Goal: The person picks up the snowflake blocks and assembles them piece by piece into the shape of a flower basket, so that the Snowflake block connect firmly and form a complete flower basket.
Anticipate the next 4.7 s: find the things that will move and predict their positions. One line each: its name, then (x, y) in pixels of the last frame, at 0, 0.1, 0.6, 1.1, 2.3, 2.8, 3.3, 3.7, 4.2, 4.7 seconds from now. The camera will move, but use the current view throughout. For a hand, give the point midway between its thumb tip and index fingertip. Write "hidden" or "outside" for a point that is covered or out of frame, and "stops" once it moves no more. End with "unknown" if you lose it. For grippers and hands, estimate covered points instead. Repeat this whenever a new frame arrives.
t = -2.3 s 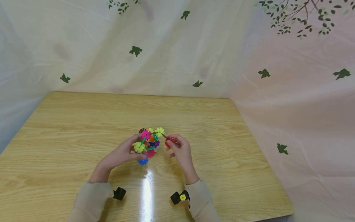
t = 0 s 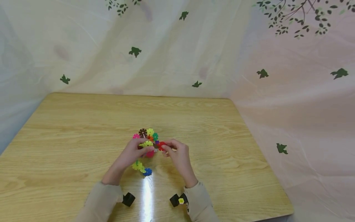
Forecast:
arched snowflake-block handle: (144, 151) (144, 151) (145, 143) (148, 129) (145, 127) (143, 127) (143, 127) (147, 129) (151, 131) (151, 132)
left hand: (154, 148) (155, 148) (146, 129) (137, 141) (129, 139) (129, 140) (129, 140) (132, 139) (135, 140) (137, 142)
right hand: (162, 145) (162, 145) (166, 140) (170, 132) (162, 132) (161, 132) (159, 134) (162, 136) (165, 137) (165, 138)

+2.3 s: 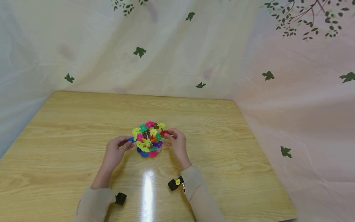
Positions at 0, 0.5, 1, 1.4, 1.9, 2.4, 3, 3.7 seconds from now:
arched snowflake-block handle: (149, 128) (147, 128) (146, 127) (150, 130) (154, 132) (155, 133) (155, 133) hidden
left hand: (132, 140) (132, 141) (132, 141) (135, 140) (138, 141) (140, 143) (141, 144) unknown
right hand: (166, 133) (164, 133) (162, 135) (166, 137) (169, 139) stops

